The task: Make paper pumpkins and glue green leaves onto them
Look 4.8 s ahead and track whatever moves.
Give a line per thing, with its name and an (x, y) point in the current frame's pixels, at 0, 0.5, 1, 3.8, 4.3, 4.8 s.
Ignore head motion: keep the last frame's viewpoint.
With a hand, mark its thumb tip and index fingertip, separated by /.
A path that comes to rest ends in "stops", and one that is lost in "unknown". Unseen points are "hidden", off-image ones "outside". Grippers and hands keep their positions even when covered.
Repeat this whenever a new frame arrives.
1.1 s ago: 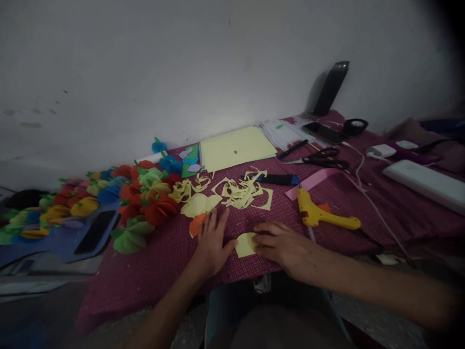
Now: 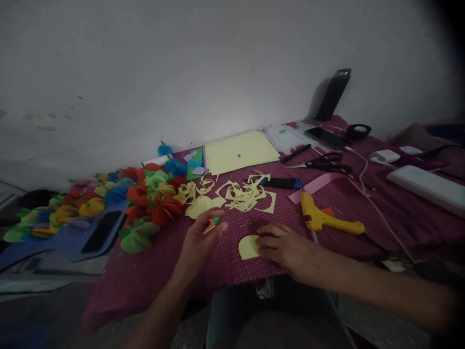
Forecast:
white glue bottle: (157, 161) (157, 161) (157, 161) hidden hidden (181, 172)
folded yellow paper cutout: (250, 247) (251, 248) (249, 245) hidden hidden (217, 244)
left hand: (226, 223)/(224, 214) (251, 271)/(255, 250) (254, 291)/(258, 258) unknown
right hand: (268, 261)/(255, 257) (262, 253)/(246, 245) (272, 261)/(255, 257) unknown

